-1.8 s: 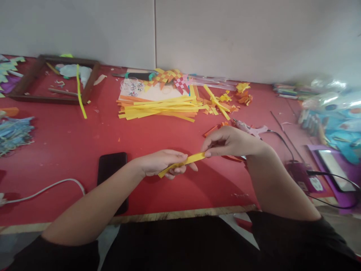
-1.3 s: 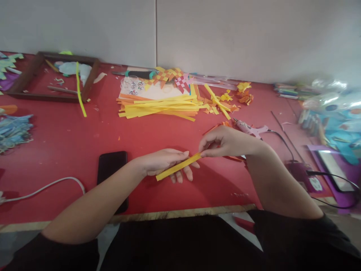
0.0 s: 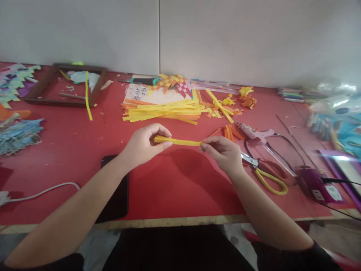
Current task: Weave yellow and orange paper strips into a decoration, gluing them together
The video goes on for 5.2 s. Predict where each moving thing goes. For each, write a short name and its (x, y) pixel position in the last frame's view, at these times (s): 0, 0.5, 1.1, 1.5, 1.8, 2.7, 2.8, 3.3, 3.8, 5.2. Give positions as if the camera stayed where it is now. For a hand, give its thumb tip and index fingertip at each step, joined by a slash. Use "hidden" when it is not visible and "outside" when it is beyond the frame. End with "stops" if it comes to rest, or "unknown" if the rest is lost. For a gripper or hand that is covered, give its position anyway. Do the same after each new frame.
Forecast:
bundle of yellow paper strips: (179, 142) (179, 141) (183, 143) (182, 142) (181, 141) (181, 142) (180, 142) (180, 143) (180, 143) (182, 154)
left hand: (171, 143)/(168, 138) (165, 143)/(162, 143) (166, 144)/(162, 143) (165, 143)/(162, 141) (166, 143)/(162, 141) (166, 143)/(162, 136) (166, 144)/(161, 134) (166, 143)/(164, 139) (166, 143)/(164, 139) (167, 151)/(170, 145)
right hand: (203, 146)/(204, 145) (204, 149)/(203, 145) (204, 149)/(205, 144) (204, 149)/(205, 147) (204, 150)/(206, 148) (205, 151)/(207, 148) (205, 151)/(207, 149) (205, 151)/(207, 149) (205, 151)/(208, 149) (209, 150)/(212, 142)

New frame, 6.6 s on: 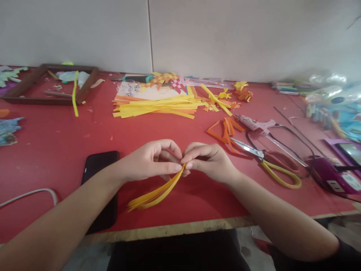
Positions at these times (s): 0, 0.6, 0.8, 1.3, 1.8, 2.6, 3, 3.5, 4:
bundle of yellow paper strips: (160, 193) (161, 192) (162, 191) (167, 190) (164, 185) (168, 170) (163, 162) (155, 185) (153, 187)
left hand: (184, 168)/(178, 161) (180, 167)/(178, 160) (177, 161)/(175, 155) (179, 160)/(175, 154) (182, 157)/(176, 156) (179, 161)/(169, 151) (172, 146)/(161, 141) (178, 169)/(172, 158) (176, 169)/(165, 159)
right hand: (185, 167)/(184, 162) (183, 168)/(182, 166) (181, 164)/(179, 160) (181, 159)/(184, 160) (182, 156)/(186, 159) (200, 138)/(199, 152) unknown

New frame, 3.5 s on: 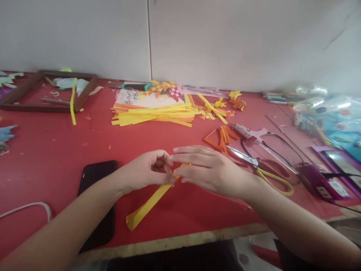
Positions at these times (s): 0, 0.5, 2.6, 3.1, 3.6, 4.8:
bundle of yellow paper strips: (156, 196) (154, 198) (160, 173) (159, 174) (161, 176) (164, 177)
scissors with yellow and red handles: (264, 169) (264, 169) hidden hidden (215, 197) (211, 191)
left hand: (178, 179)/(172, 168) (177, 179)/(165, 169) (170, 160)/(151, 155) (168, 161)/(150, 155) (170, 165)/(151, 157) (174, 165)/(164, 157)

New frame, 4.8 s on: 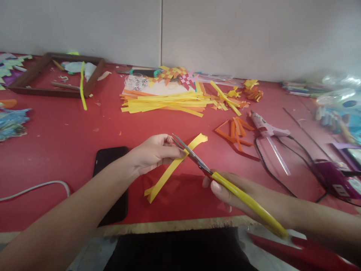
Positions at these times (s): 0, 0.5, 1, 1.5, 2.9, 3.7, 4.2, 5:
bundle of yellow paper strips: (174, 166) (174, 166) (174, 166) (173, 165) (162, 170) (161, 169) (161, 169) (177, 159)
scissors with yellow and red handles: (223, 181) (223, 181) (223, 181) (221, 180) (282, 177) (284, 168) (281, 172) (281, 172)
left hand: (186, 154)/(175, 146) (185, 153)/(175, 146) (185, 154)/(174, 147) (184, 154)/(172, 146) (180, 145)/(167, 136) (178, 145)/(167, 136) (179, 144)/(168, 134) (188, 147)/(178, 147)
right hand: (205, 187)/(208, 194) (205, 187)/(210, 193) (204, 186)/(213, 195) (202, 186)/(219, 196) (271, 177)/(280, 178) (279, 175)/(286, 174) (274, 166)/(282, 177) (185, 138)/(190, 148)

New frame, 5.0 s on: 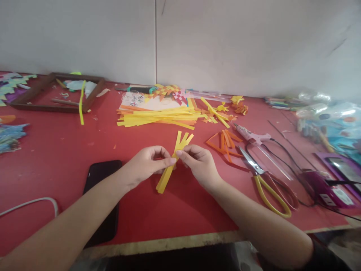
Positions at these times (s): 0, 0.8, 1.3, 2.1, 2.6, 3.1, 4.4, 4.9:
bundle of yellow paper strips: (168, 172) (161, 157) (163, 157) (163, 160) (164, 161) (171, 167) (184, 155) (172, 159)
bunch of short yellow paper offcuts: (182, 142) (173, 157) (198, 130) (231, 133) stops
single yellow paper offcut: hidden hidden (190, 150) (187, 152) (205, 145) (230, 137) stops
left hand: (178, 160)/(169, 160) (164, 148)/(162, 144) (165, 148)/(160, 144) (164, 149)/(159, 144) (165, 150)/(161, 145) (176, 159)/(170, 153) (177, 164)/(171, 156) (170, 148)/(165, 155)
right hand: (175, 152)/(181, 160) (182, 151)/(179, 154) (208, 124)/(203, 127) (203, 155)/(197, 151) (216, 136)/(209, 136) (204, 140)/(201, 142) (196, 142)/(194, 137) (196, 143)/(199, 142)

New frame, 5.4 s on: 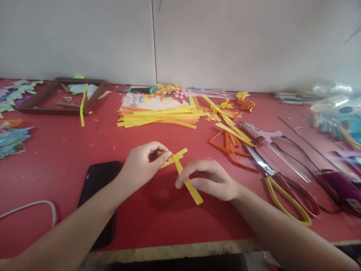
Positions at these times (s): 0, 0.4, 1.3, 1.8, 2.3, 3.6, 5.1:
single yellow paper strip: (186, 178) (178, 164) (183, 158) (180, 155) (179, 154) (162, 147) (162, 147)
single yellow paper strip: hidden hidden hidden hidden hidden (178, 158) (177, 165)
left hand: (171, 154)/(168, 159) (177, 162)/(176, 157) (174, 156)/(173, 153) (173, 155)/(172, 152) (172, 153)/(169, 152) (174, 157)/(173, 159) (177, 160)/(174, 158)
right hand: (190, 182)/(181, 183) (183, 170)/(187, 175) (184, 164)/(188, 154) (189, 154)/(193, 153) (192, 150)/(195, 149) (189, 160)/(186, 159) (179, 168)/(187, 168)

